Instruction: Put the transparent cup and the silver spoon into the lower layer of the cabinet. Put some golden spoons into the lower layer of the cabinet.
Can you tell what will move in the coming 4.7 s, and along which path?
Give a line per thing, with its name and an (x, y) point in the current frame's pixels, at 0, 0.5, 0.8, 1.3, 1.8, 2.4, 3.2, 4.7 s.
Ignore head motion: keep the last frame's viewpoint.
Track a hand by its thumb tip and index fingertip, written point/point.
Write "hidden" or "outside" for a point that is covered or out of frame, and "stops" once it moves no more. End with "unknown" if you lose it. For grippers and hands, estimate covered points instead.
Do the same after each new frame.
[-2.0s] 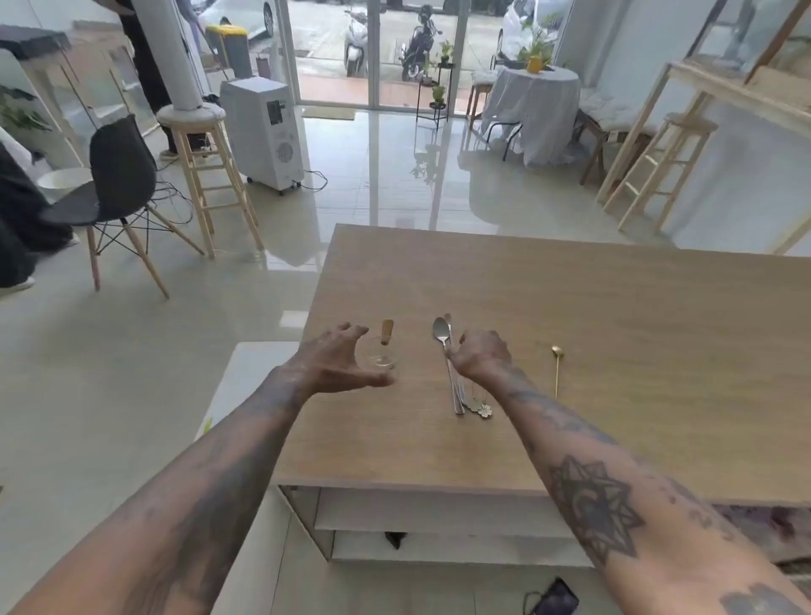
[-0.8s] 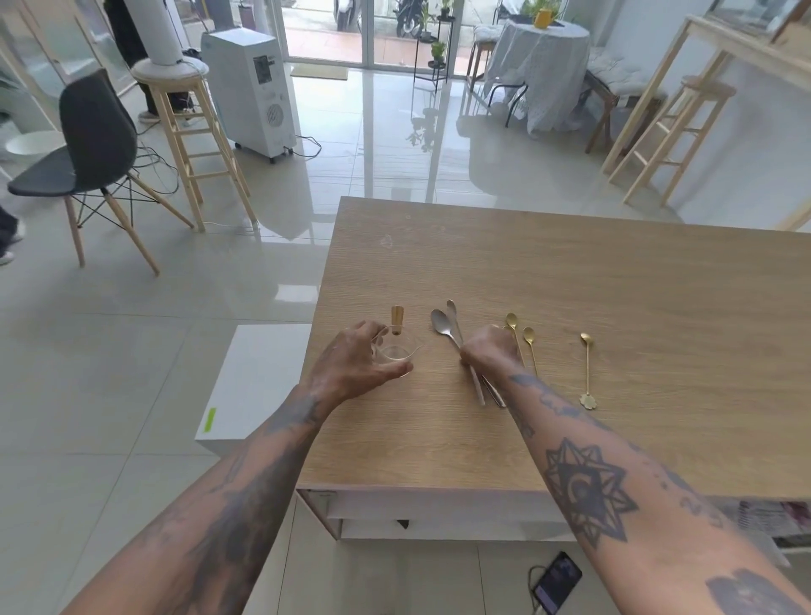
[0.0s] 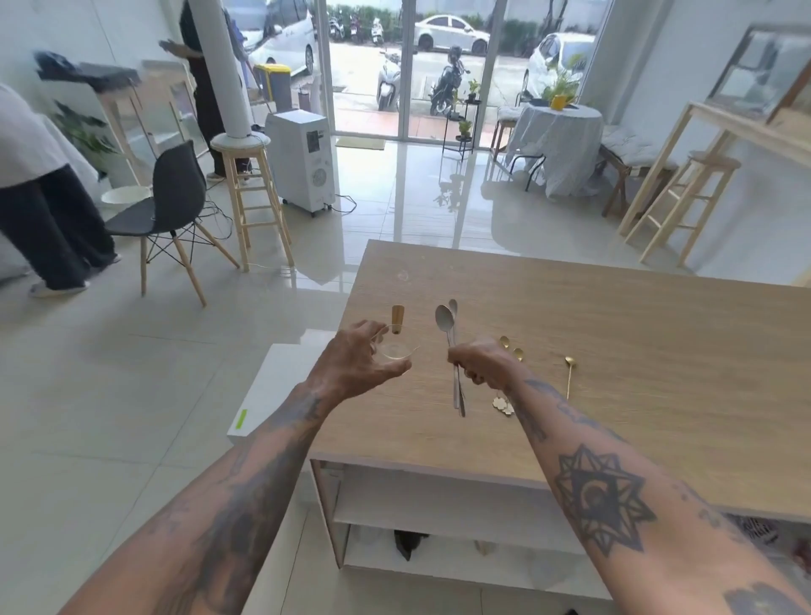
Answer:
transparent cup with wooden handle: (394, 347) (410, 526) outside (378, 502) (372, 455) stops
pair of long silver spoons: (455, 359) (501, 518) outside (429, 526) (396, 463) (406, 472) stops
pair of golden flower-end spoons: hidden (500, 377) (500, 377) (500, 377) (500, 377) (500, 377) (500, 377) (482, 378)
golden flower-end spoon: (520, 359) (520, 359) (520, 359) (520, 359) (520, 359) (520, 359) (520, 359) (534, 380)
left hand: (410, 364)/(386, 325) (434, 542)/(390, 478) outside/(379, 603) (390, 512)/(369, 494) (385, 459)/(367, 448) (363, 510)/(348, 489) (442, 322)/(439, 321) (488, 372)/(485, 373)
right hand: (455, 362)/(460, 361) (495, 513)/(504, 520) outside (427, 530)/(429, 534) (397, 466)/(395, 466) (442, 489)/(445, 498) (688, 363)/(687, 386) (531, 363)/(533, 378)

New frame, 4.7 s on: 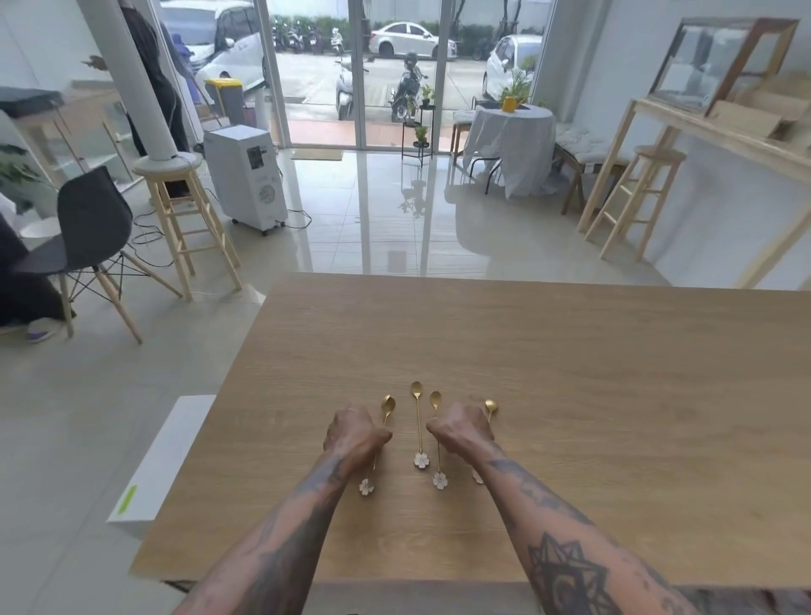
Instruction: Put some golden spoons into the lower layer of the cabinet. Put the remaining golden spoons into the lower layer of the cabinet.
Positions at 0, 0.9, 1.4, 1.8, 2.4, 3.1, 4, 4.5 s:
pair of golden flower-end spoons: (376, 445) (276, 535) outside outside (328, 562) (340, 561) stops
golden flower-end spoon: (438, 441) (411, 582) outside outside (361, 568) (357, 555) stops
left hand: (385, 435)/(376, 442) (295, 500)/(291, 508) outside outside (331, 544)/(319, 543) (324, 548)/(314, 548) (345, 474)/(327, 498) (426, 418)/(417, 418)
right hand: (435, 420)/(437, 439) (413, 507)/(426, 563) outside outside (362, 548)/(367, 551) (403, 554)/(402, 564) (570, 538)/(569, 559) (485, 427)/(494, 437)

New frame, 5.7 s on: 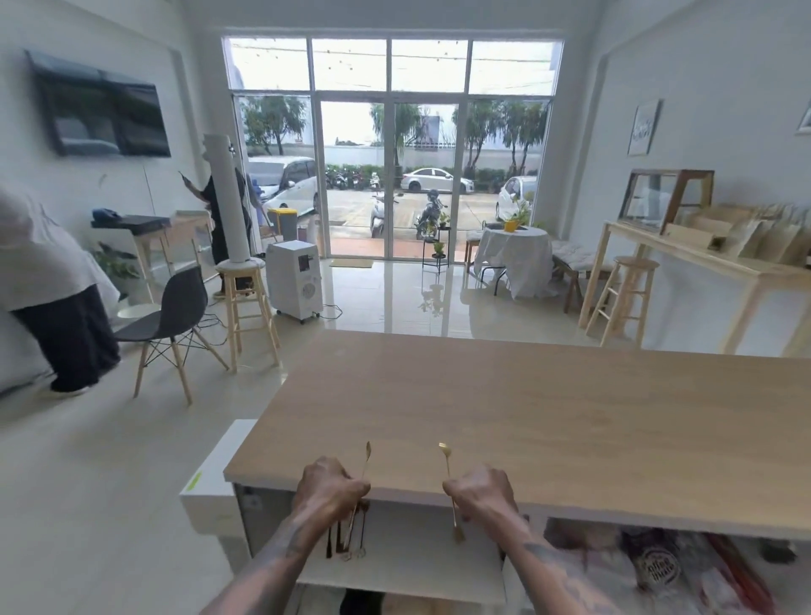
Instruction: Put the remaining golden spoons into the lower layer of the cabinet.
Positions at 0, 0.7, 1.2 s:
golden flower-end spoon: (361, 486) (237, 598) (334, 557)
golden flower-end spoon: (451, 492) (350, 586) (383, 566)
left hand: (363, 485)/(356, 499) (242, 598)/outside (338, 546)/(330, 556)
right hand: (449, 487)/(451, 503) (349, 575)/(349, 595) (382, 560)/(386, 574)

